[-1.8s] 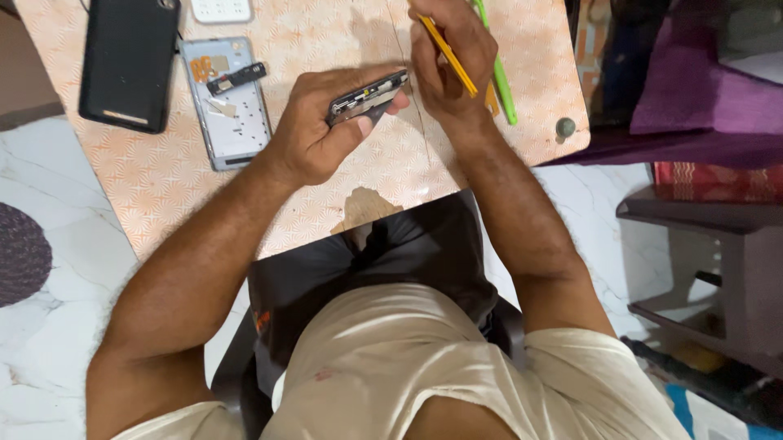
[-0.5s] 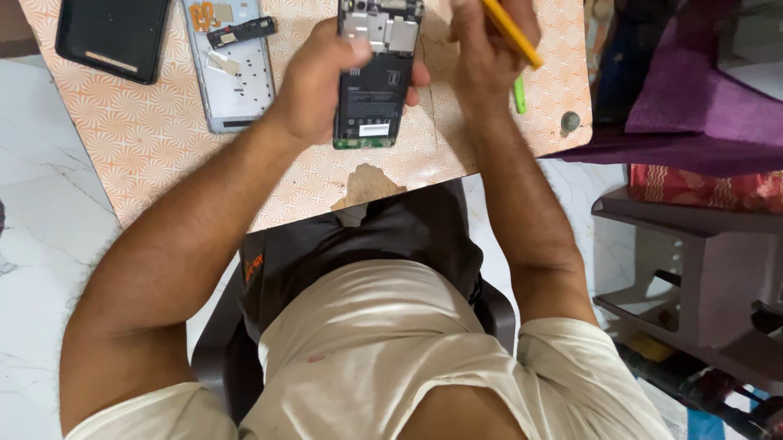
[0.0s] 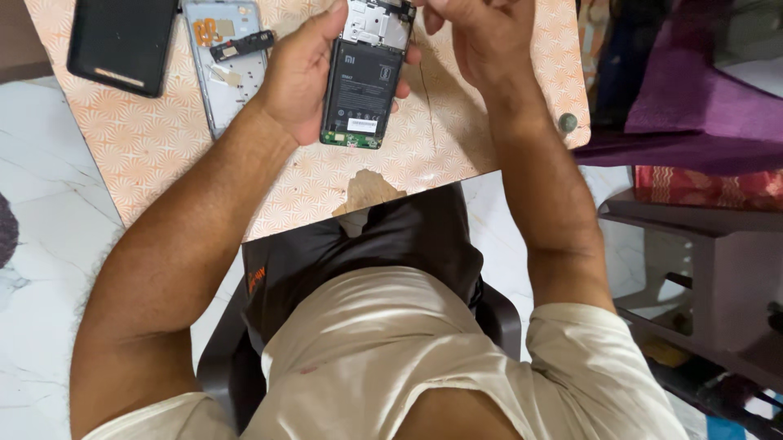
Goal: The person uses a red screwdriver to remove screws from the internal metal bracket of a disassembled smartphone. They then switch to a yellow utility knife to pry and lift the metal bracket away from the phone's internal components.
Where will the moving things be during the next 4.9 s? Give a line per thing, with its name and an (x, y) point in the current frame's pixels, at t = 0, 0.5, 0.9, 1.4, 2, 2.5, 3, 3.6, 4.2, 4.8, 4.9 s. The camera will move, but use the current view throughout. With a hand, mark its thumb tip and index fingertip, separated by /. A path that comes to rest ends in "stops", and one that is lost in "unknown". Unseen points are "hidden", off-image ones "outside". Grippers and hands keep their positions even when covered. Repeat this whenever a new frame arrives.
disassembled smartphone with exposed battery: (366, 73) (366, 72) (383, 64) (388, 77) (384, 76) (387, 71) stops
yellow utility knife: outside outside outside outside (516, 25) (500, 30) outside outside stops
left hand: (335, 0)/(402, 20) (341, 21)/(407, 38) (399, 91)/(419, 38) (394, 93)/(427, 39) (397, 89)/(429, 34) (397, 87)/(427, 39) (396, 87)/(422, 58) (397, 89)/(417, 69) (398, 86)/(420, 65) stops
right hand: outside outside outside (482, 24)/(483, 2) (460, 47)/(461, 24) (448, 47)/(448, 22) (452, 27)/(445, 7) (450, 12)/(441, 6) (452, 14)/(444, 2) (452, 18)/(446, 8) (451, 13)/(444, 9)

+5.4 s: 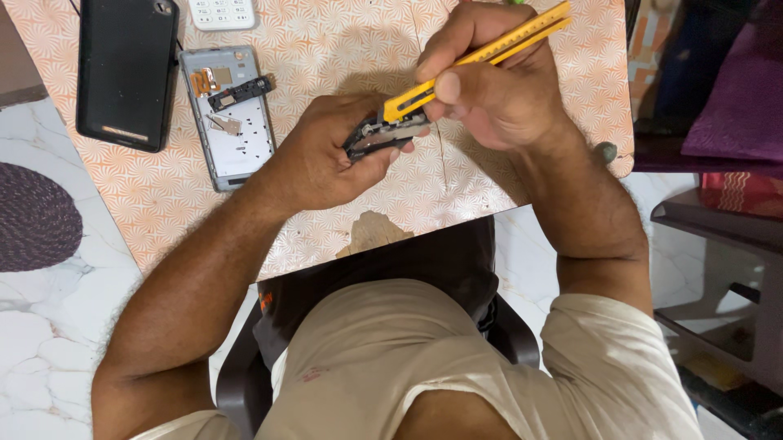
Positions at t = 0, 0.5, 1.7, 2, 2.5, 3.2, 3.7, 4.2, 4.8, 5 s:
disassembled smartphone with exposed battery: (384, 136) (391, 112) (397, 107) (400, 117) (398, 117) (396, 117) (386, 115) (387, 117) (394, 112) (394, 108)
yellow utility knife: (477, 62) (473, 35) (516, 35) (528, 65) (529, 69) (528, 61) (478, 34) (486, 22) (493, 29) (497, 23)
left hand: (395, 149)/(417, 126) (409, 139)/(369, 65) (407, 132)/(374, 82) (410, 141)/(378, 103) (410, 140)/(378, 101) (407, 140)/(375, 97) (400, 127)/(346, 47) (400, 132)/(353, 55) (402, 138)/(366, 71) (401, 136)/(369, 72)
right hand: (443, 80)/(438, 72) (446, 44)/(437, 45) (475, 51)/(465, 44) (475, 81)/(473, 67) (470, 87)/(470, 70) (475, 78)/(473, 59) (430, 75)/(430, 28) (440, 76)/(448, 29) (452, 98)/(451, 33) (474, 64)/(465, 16)

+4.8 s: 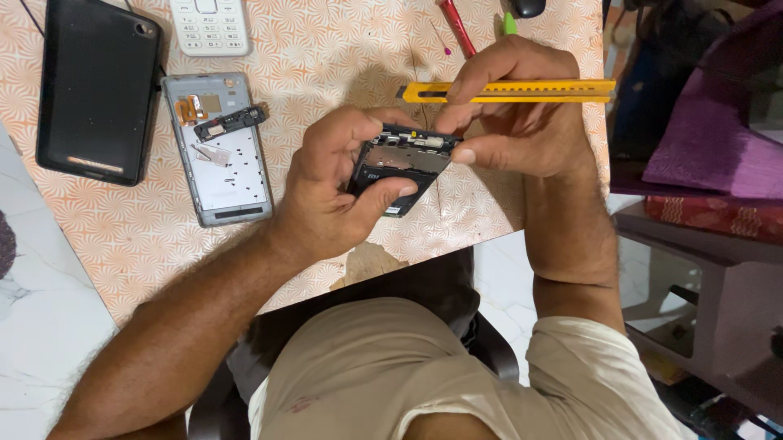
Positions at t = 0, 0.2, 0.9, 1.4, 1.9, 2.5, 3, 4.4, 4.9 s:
disassembled smartphone with exposed battery: (401, 165) (402, 163) (399, 157) (396, 156) (389, 151) (396, 148) (394, 148) (390, 151) (386, 154)
yellow utility knife: (507, 90) (514, 88) (562, 129) (553, 120) (525, 73) (500, 62) (527, 75) (546, 88) (529, 121)
left hand: (406, 187)/(376, 128) (405, 185)/(381, 131) (406, 175)/(372, 169) (403, 172)/(374, 166) (401, 167)/(370, 151) (402, 167)/(370, 138) (401, 168)/(369, 139) (400, 167)/(369, 143) (402, 171)/(372, 148)
right hand: (460, 152)/(464, 91) (488, 127)/(480, 77) (501, 150)/(499, 118) (490, 139)/(490, 112) (488, 87)/(476, 96) (475, 70)/(461, 85) (491, 85)/(477, 93) (491, 92)/(482, 88) (471, 132)/(466, 113)

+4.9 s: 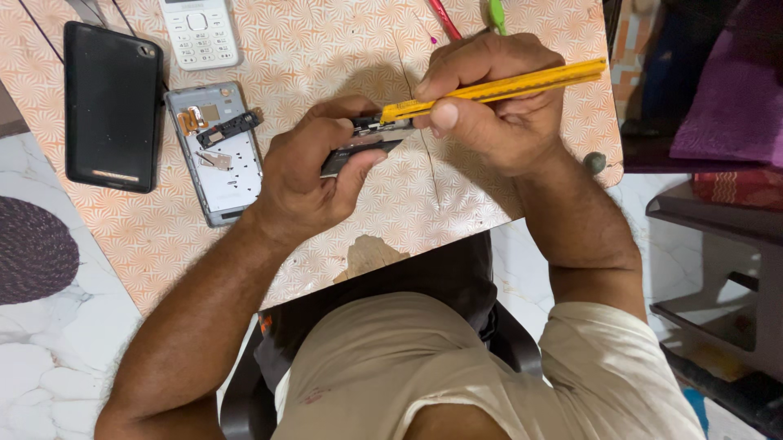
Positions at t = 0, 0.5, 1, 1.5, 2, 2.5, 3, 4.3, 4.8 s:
yellow utility knife: (493, 92) (482, 61) (459, 54) (549, 41) (526, 56) (521, 51) (518, 52) (517, 83) (510, 100)
left hand: (384, 156)/(349, 133) (384, 157)/(352, 135) (387, 156)/(355, 134) (371, 147)/(309, 86) (368, 149)/(308, 87) (373, 150)/(312, 88) (375, 147)/(318, 89) (378, 158)/(337, 133) (383, 159)/(346, 154)
right hand: (436, 108)/(430, 89) (443, 81)/(431, 80) (437, 64)/(426, 76) (502, 52)/(491, 46) (471, 69)/(474, 56) (472, 62)/(469, 52) (469, 63)/(467, 50) (458, 100)/(466, 79) (446, 123)/(445, 99)

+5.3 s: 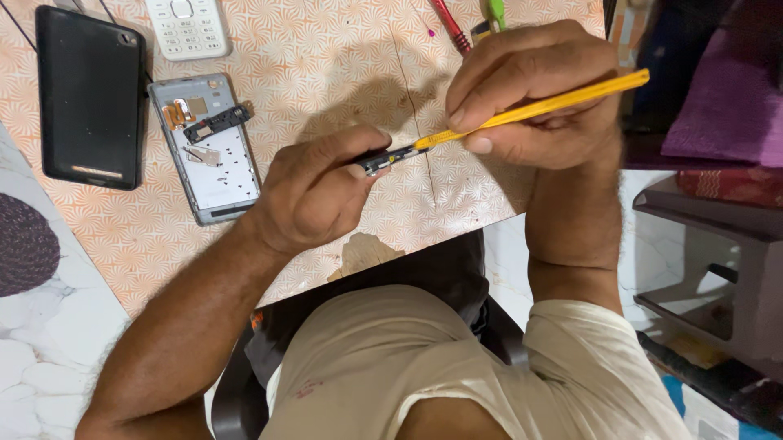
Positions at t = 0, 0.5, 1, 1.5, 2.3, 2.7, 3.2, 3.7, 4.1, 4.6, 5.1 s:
disassembled smartphone with exposed battery: (385, 158) (384, 162) (382, 162) (383, 158) (389, 150) (389, 149) (369, 149) (359, 144) (357, 138) (333, 134) (334, 132)
yellow utility knife: (532, 110) (532, 106) (539, 106) (528, 94) (523, 94) (505, 74) (516, 100) (490, 106) (490, 93) (492, 90) (498, 104)
left hand: (376, 162)/(353, 173) (371, 171)/(353, 170) (360, 176)/(366, 141) (365, 162)/(353, 168) (383, 156)/(341, 175) (385, 156)/(343, 172) (383, 161)/(347, 151) (374, 151)/(328, 98) (370, 142)/(324, 92) (350, 126)/(268, 70) (348, 126)/(263, 67)
right hand: (468, 147)/(463, 114) (471, 142)/(466, 114) (470, 142)/(470, 115) (458, 127)/(463, 108) (460, 137)/(459, 115) (460, 108)/(455, 97) (449, 125)/(455, 102) (433, 119)/(436, 92) (432, 104)/(439, 79) (433, 94)/(448, 75) (433, 105)/(455, 84)

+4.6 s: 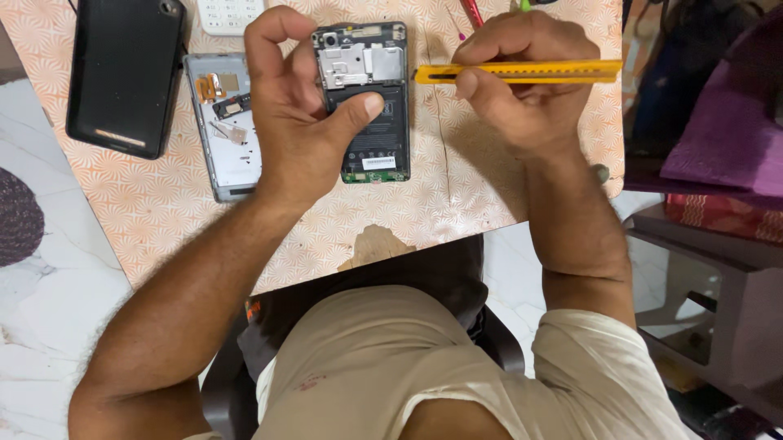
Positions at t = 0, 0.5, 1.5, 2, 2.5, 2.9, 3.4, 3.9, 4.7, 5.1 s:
disassembled smartphone with exposed battery: (366, 103) (368, 101) (367, 93) (369, 105) (367, 133) (363, 186) (366, 212) (372, 211) (382, 196) (385, 187)
yellow utility knife: (517, 72) (522, 84) (486, 95) (512, 74) (498, 161) (481, 232) (478, 276) (487, 263) (496, 234) (493, 241)
left hand: (382, 98)/(315, 34) (381, 97)/(309, 33) (375, 88)/(308, 43) (368, 89)/(312, 22) (358, 126)/(331, 38) (354, 174)/(350, 78) (357, 202)/(362, 110) (369, 206)/(370, 107) (379, 190)/(374, 98) (388, 183)/(367, 99)
right hand: (462, 73)/(477, 57) (462, 83)/(484, 64) (435, 76)/(454, 65) (465, 69)/(477, 51) (461, 142)/(477, 128) (450, 212)/(461, 197) (442, 253)/(460, 243) (446, 240)/(469, 231) (453, 209)/(482, 203) (455, 208)/(483, 207)

